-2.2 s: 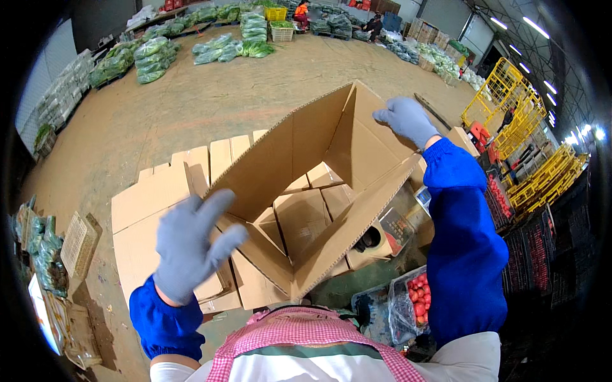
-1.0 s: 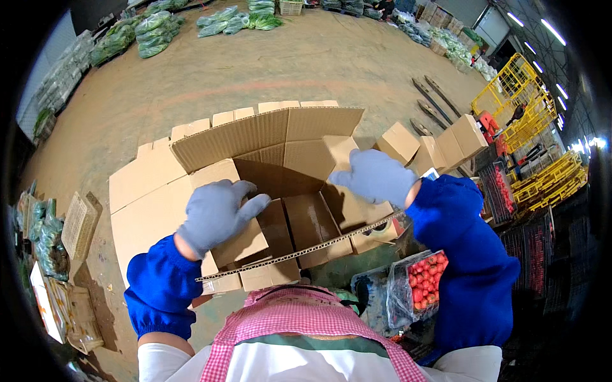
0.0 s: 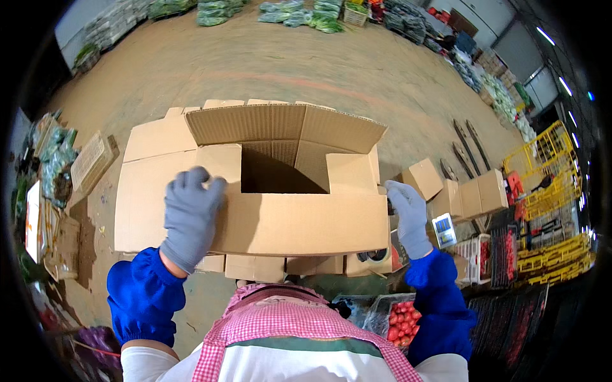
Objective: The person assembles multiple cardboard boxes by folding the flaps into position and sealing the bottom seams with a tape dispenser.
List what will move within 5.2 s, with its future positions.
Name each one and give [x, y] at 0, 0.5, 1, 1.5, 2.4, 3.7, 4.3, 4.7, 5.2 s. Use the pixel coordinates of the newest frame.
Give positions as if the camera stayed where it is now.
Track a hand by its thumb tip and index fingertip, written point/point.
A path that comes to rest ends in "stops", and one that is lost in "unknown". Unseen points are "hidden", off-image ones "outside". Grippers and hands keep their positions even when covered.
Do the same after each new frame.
brown cardboard box: [292, 181] [275, 187] [269, 196] [298, 205] [297, 216] [292, 214] [296, 214] [304, 205] [290, 208]
black tape dispenser: [373, 256] [373, 256] [373, 256] [373, 256] [373, 256] [373, 256] [373, 256] [374, 245] [368, 182]
left hand: [215, 200]/[220, 184] [260, 250]/[235, 211] [249, 202]/[258, 156] [296, 206]/[305, 170] [311, 212]/[317, 175] [281, 237]/[279, 177] [281, 235]/[279, 177] [283, 237]/[280, 176] [281, 232]/[257, 166]
right hand: [390, 193]/[387, 183] [333, 137]/[329, 108] [327, 215]/[320, 184] [299, 252]/[334, 222] [354, 179]/[374, 159] [338, 172]/[354, 148] [413, 183]/[414, 182] [362, 246]/[369, 246] [391, 207]/[400, 183]

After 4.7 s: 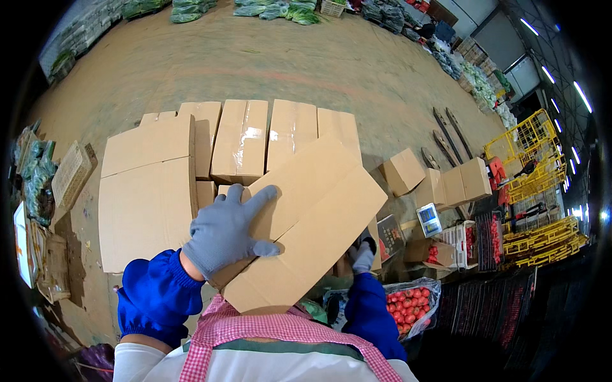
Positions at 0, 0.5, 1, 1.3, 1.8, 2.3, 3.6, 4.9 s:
brown cardboard box: [296, 222] [282, 226] [253, 235] [233, 234] [238, 238] [238, 238] [270, 243] [282, 227]
black tape dispenser: [363, 244] [355, 201] [281, 203] [290, 209] [291, 209] [277, 203] [264, 208] [397, 341]
left hand: [278, 257]/[269, 192] [276, 250]/[244, 183] [257, 227]/[248, 182] [244, 138]/[274, 183] [268, 150]/[276, 185] [273, 153]/[262, 172] [258, 167]/[273, 177] [296, 281]/[268, 233]
right hand: [351, 244]/[358, 244] [389, 223]/[397, 196] [338, 222]/[345, 204] [328, 233]/[351, 198] [352, 215]/[341, 225] [337, 219]/[327, 213] [331, 218]/[331, 220] [436, 344]/[410, 336]

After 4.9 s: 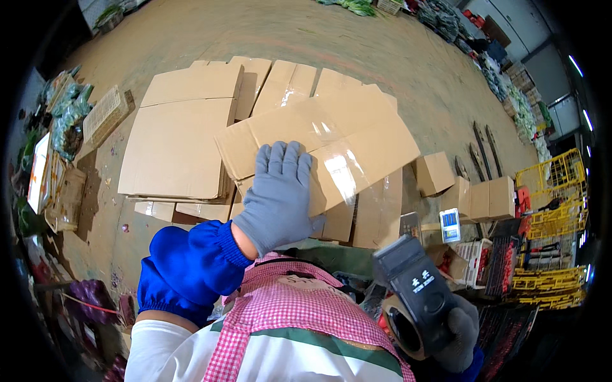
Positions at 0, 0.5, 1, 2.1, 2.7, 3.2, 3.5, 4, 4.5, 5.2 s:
brown cardboard box: [316, 153] [322, 153] [329, 149] [308, 164] [308, 164] [308, 164] [298, 163] [301, 162] [332, 169] [345, 185]
black tape dispenser: [413, 296] [372, 269] [345, 255] [423, 202] [395, 165] [401, 175] [396, 175] [398, 179] [417, 196] [421, 231]
left hand: [316, 214]/[301, 153] [319, 214]/[305, 154] [313, 215]/[303, 161] [317, 138]/[324, 110] [199, 84]/[205, 96] [228, 128]/[226, 140] [252, 144]/[249, 161] [233, 126]/[236, 128] [318, 198]/[321, 140] [310, 198]/[332, 156]
right hand: [458, 306]/[425, 298] [392, 279]/[388, 284] [364, 238]/[355, 242] [465, 206]/[443, 192] [433, 162]/[426, 171] [433, 163]/[435, 178] [429, 155]/[427, 170] [432, 160]/[434, 175] [447, 193]/[440, 200] [430, 230]/[431, 233]

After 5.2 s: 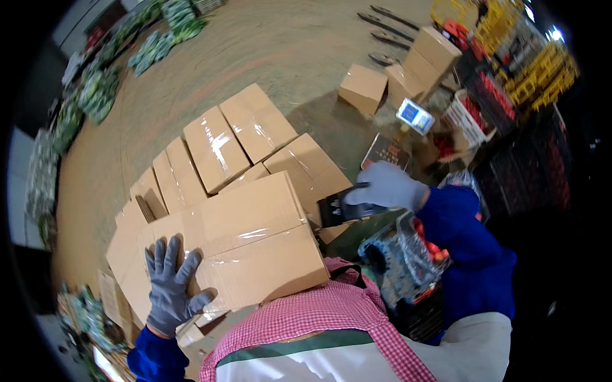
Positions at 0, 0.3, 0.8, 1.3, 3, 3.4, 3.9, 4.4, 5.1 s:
brown cardboard box: [239, 244] [253, 239] [263, 242] [256, 239] outside outside hidden hidden hidden
brown cardboard box: [129, 248] [129, 248] [129, 248] [129, 248] [129, 248] [129, 248] [129, 248] [172, 246] [174, 224]
black tape dispenser: [346, 205] [331, 214] [344, 210] [319, 191] hidden hidden hidden [305, 211] [305, 211]
left hand: [212, 292]/[195, 252] [269, 286]/[256, 231] [314, 262]/[296, 249] [172, 146]/[175, 133] outside outside outside/[220, 381] [178, 328]/[180, 331] [172, 305]/[184, 301]
right hand: [351, 200]/[363, 192] [333, 199]/[346, 192] [340, 199]/[345, 197] [314, 196]/[318, 194] outside outside [213, 328]/[213, 326] [250, 310]/[250, 310] [198, 295]/[201, 299]

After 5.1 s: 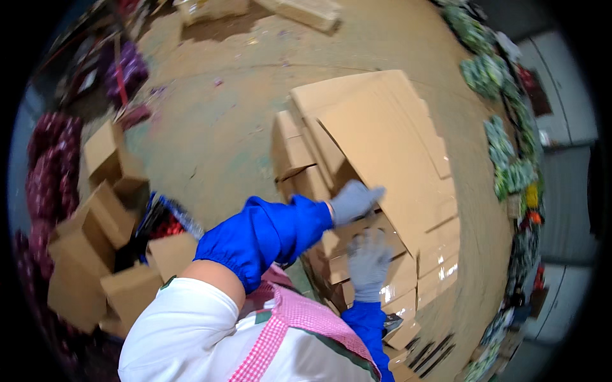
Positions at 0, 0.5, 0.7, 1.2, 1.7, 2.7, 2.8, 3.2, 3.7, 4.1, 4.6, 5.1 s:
brown cardboard box: [387, 158] [394, 177] [390, 177] [393, 168] [443, 194] [452, 272] [458, 265] [455, 273] [470, 304] [479, 329] [469, 313] [476, 301]
left hand: [380, 194]/[371, 204] [180, 284]/[178, 284] [210, 323]/[200, 323] [232, 320]/[224, 320] [261, 202]/[251, 184] [493, 275]/[481, 274] [495, 277]/[484, 269] [487, 282]/[485, 271] [522, 254]/[521, 252] [522, 308]/[528, 311] [504, 284]/[513, 283] [495, 235]/[483, 226]
right hand: [386, 249]/[370, 235] [408, 244]/[398, 239] [409, 240]/[396, 236] [417, 229]/[405, 224] [457, 286]/[461, 277] [495, 276]/[490, 269] [495, 271]/[490, 266] [490, 284]/[486, 288] [458, 342]/[474, 333] [495, 351]/[497, 352] [462, 340]/[459, 339] [459, 344]/[457, 343]

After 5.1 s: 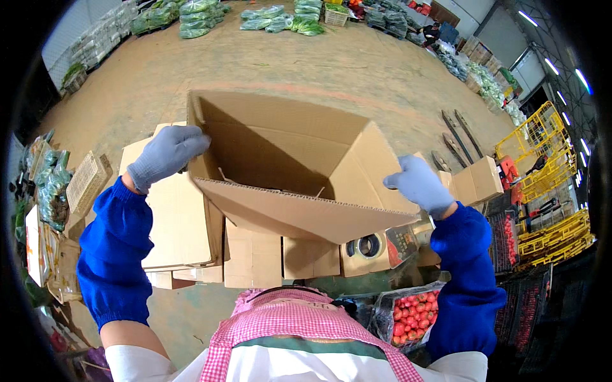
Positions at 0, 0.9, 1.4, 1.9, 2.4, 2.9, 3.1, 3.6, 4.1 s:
brown cardboard box: [296, 172] [308, 188] [309, 187] [287, 197] [294, 191] [307, 195] [310, 196] [320, 193] [326, 199]
left hand: [203, 142]/[198, 154] [249, 253]/[254, 215] [261, 204]/[259, 179] [280, 244]/[273, 200] [248, 158]/[253, 140] [243, 198]/[247, 183] [250, 210]/[253, 194] [313, 206]/[323, 175] [309, 211]/[320, 178]
right hand: [392, 180]/[395, 176] [364, 197]/[364, 202] [410, 158]/[410, 151] [335, 183]/[341, 153] [371, 200]/[383, 176] [392, 158]/[386, 144] [377, 156]/[375, 143] [393, 165]/[396, 151] [350, 245]/[363, 246]

